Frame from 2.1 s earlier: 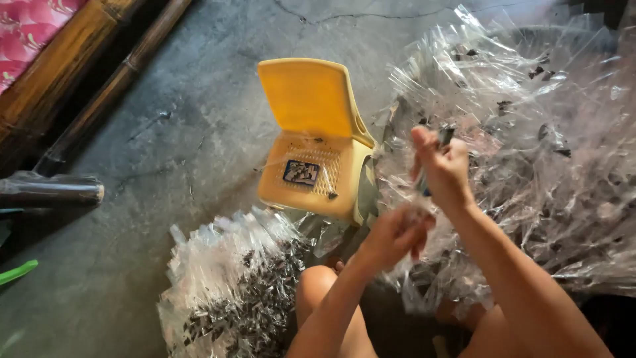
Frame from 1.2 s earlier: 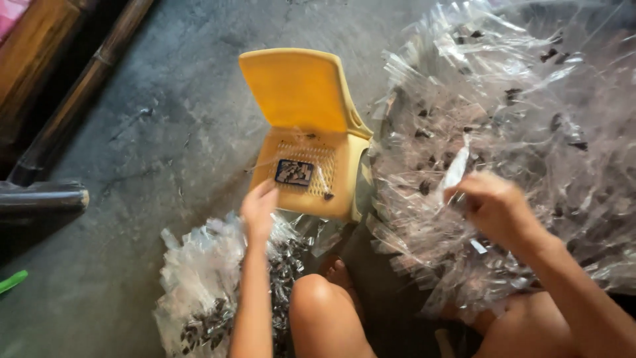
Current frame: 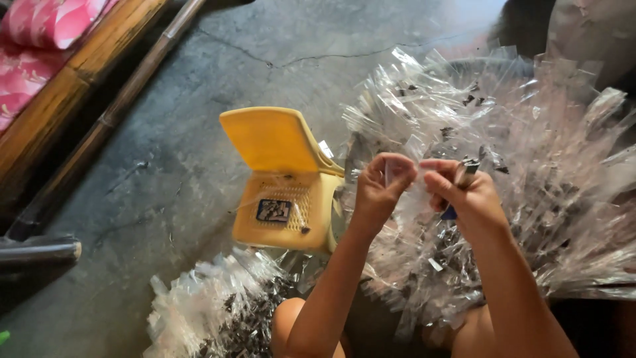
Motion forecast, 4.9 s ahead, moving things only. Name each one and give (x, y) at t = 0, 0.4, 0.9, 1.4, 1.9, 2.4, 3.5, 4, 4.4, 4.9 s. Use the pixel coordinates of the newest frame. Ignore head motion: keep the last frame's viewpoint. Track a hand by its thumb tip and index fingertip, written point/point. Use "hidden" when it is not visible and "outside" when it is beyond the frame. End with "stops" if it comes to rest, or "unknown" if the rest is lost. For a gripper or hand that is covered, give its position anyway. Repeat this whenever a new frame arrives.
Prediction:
small metal and blue stapler: (460, 185) (452, 186) (455, 185) (523, 165) (539, 183) (482, 172) (513, 182) (451, 178) (451, 173) (409, 193)
bunch of clear plastic strips: (419, 179) (405, 176) (412, 192) (443, 188) (462, 192) (431, 184) (441, 199) (413, 199) (401, 191) (382, 206)
left hand: (416, 172)/(408, 163) (390, 177)/(383, 160) (396, 175)/(415, 186) (416, 226)/(411, 219) (368, 129)/(364, 128) (421, 170)/(413, 171) (363, 161)/(363, 165) (400, 193)/(377, 143) (396, 205)/(406, 222) (383, 222)/(386, 233)
right hand: (430, 177)/(430, 167) (420, 184)/(424, 175) (426, 185)/(424, 160) (480, 170)/(490, 163) (489, 184)/(495, 178) (441, 187)/(442, 151) (467, 188)/(473, 177) (416, 191)/(412, 181) (413, 187)/(418, 176) (400, 162)/(382, 189)

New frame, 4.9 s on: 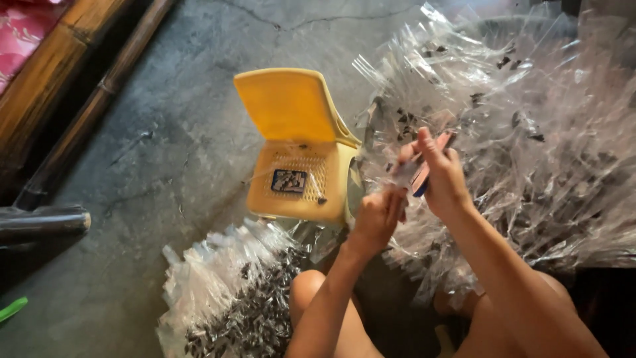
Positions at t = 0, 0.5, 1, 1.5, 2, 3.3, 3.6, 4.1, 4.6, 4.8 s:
small metal and blue stapler: (432, 162) (495, 123) (409, 176) (452, 160) (596, 133) (513, 132) (517, 130) (488, 150) (565, 158) (551, 155)
bunch of clear plastic strips: (402, 177) (203, 207) (215, 257) hidden hidden hidden hidden hidden hidden hidden
bunch of clear plastic strips: hidden hidden hidden (431, 162) (521, 126) (458, 151) (455, 159) (451, 187) (473, 171) (476, 158)
left hand: (403, 194)/(405, 205) (229, 247)/(225, 233) (226, 254)/(209, 263) (414, 168)/(415, 168) (400, 82)/(370, 94) (437, 163)/(443, 148) (438, 168)/(436, 152) (432, 165)/(440, 175) (390, 182)/(390, 178) (387, 164)/(372, 170)
right hand: (425, 128)/(403, 159) (471, 127)/(471, 127) (416, 183)/(417, 179) (451, 172)/(457, 169) (537, 136)/(552, 127) (473, 136)/(471, 129) (477, 133)/(471, 125) (452, 173)/(439, 148) (512, 171)/(519, 153) (497, 162)/(503, 151)

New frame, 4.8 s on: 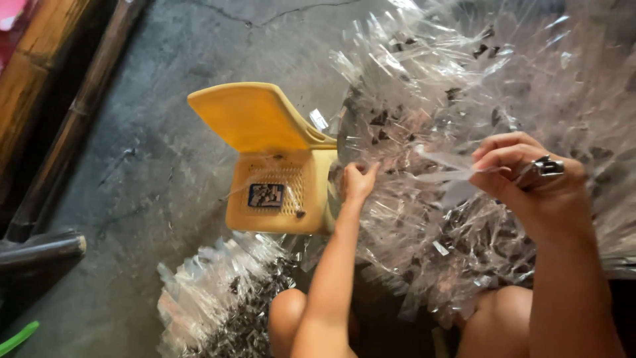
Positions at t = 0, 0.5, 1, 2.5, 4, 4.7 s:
small metal and blue stapler: (537, 172) (486, 167) (482, 156) hidden (608, 133) (490, 194)
bunch of clear plastic strips: (452, 175) (439, 182) (425, 181) (208, 326) hidden hidden
bunch of clear plastic strips: hidden hidden hidden hidden (478, 142) (421, 203)
left hand: (377, 165)/(363, 171) (424, 171)/(427, 163) (430, 198)/(439, 215) (224, 328)/(199, 337) (429, 146)/(428, 124) (406, 196)/(402, 179)
right hand: (476, 179)/(481, 168) (446, 186)/(444, 143) (436, 177)/(439, 158) (457, 243)/(432, 236) (571, 121)/(629, 84) (449, 181)/(444, 159)

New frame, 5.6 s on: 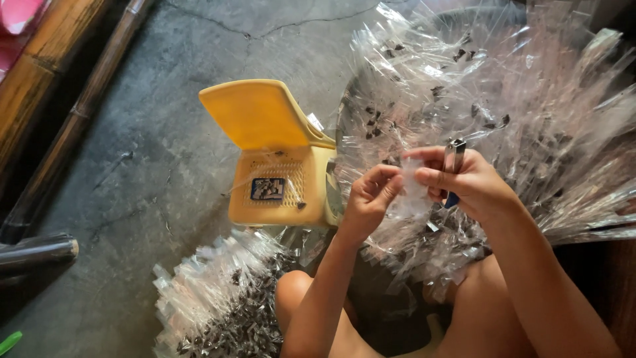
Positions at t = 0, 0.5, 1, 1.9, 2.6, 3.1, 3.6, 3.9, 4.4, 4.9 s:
small metal and blue stapler: (453, 170) (578, 142) (557, 134) (522, 120) (495, 136) (467, 142) (475, 132) (433, 155) (478, 105) (420, 167)
bunch of clear plastic strips: (409, 189) (485, 157) (475, 149) (455, 136) (438, 163) (413, 175) (419, 155) (399, 172) (245, 204) (202, 310)
left hand: (399, 178)/(405, 174) (410, 191)/(429, 173) (442, 154)/(445, 156) (440, 125)/(427, 113) (395, 150)/(405, 153) (398, 200)/(392, 143) (412, 174)/(416, 195) (401, 184)/(405, 205) (255, 267)/(260, 250) (222, 311)/(207, 312)
right hand: (423, 171)/(417, 154) (536, 130)/(548, 117) unknown

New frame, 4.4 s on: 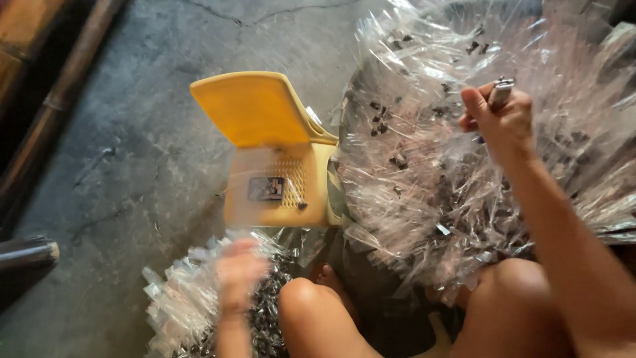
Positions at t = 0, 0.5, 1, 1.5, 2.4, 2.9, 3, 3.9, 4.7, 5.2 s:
small metal and blue stapler: (498, 97) (428, 162) (513, 123) (552, 114) (533, 114) (524, 121) (517, 121) (590, 142) (508, 132) (455, 165)
bunch of clear plastic strips: (244, 199) (199, 304) hidden hidden hidden hidden hidden hidden hidden hidden
bunch of clear plastic strips: hidden hidden hidden (497, 126) (458, 131) (452, 156) (449, 155) (504, 159) (445, 167) (413, 155)
left hand: (256, 264)/(260, 246) (220, 305)/(204, 306) (365, 81)/(349, 102) (425, 74)/(422, 71) (445, 171)/(447, 169) (434, 177)/(443, 169) (432, 164)/(444, 155) (426, 198)/(428, 191) (443, 157)/(450, 145) (423, 178)/(427, 184)
right hand: (466, 98)/(471, 111) (435, 155)/(429, 152) (484, 128)/(489, 119) (504, 112)/(509, 104) (483, 115)/(478, 85) (481, 128)/(476, 119) (476, 125)/(475, 113) (551, 136)/(568, 118) (477, 134)/(464, 121) (455, 115)/(425, 132)

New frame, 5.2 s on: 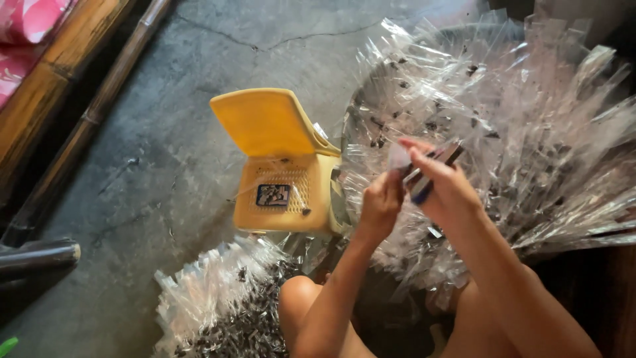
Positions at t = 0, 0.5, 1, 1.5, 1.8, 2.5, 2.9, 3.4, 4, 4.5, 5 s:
small metal and blue stapler: (434, 172) (455, 143) (411, 153) (447, 151) (480, 145) (481, 142) (472, 147) (471, 139) (510, 141) (486, 148) (453, 159)
bunch of clear plastic strips: (399, 164) (401, 210) (213, 336) hidden hidden hidden hidden hidden hidden hidden hidden
bunch of clear plastic strips: hidden hidden hidden hidden (444, 145) (423, 144) (417, 167) (425, 175) (439, 173) (424, 166) (405, 186)
left hand: (409, 185)/(413, 191) (366, 248)/(370, 247) (222, 338)/(199, 340) (369, 202)/(368, 205) (369, 171)/(367, 173) (425, 147)/(411, 129) (406, 157)/(396, 152) (412, 175)/(422, 163) (404, 199)/(404, 197) (374, 150)/(371, 147) (417, 193)/(412, 155)
right hand: (432, 129)/(409, 144) (446, 110)/(444, 148) (416, 152)/(415, 151) (438, 154)/(435, 146) (454, 140)/(457, 134) (447, 139)/(440, 119) (440, 152)/(434, 142) (440, 152)/(426, 135) (466, 157)/(467, 139) (447, 162)/(449, 150) (416, 180)/(420, 170)

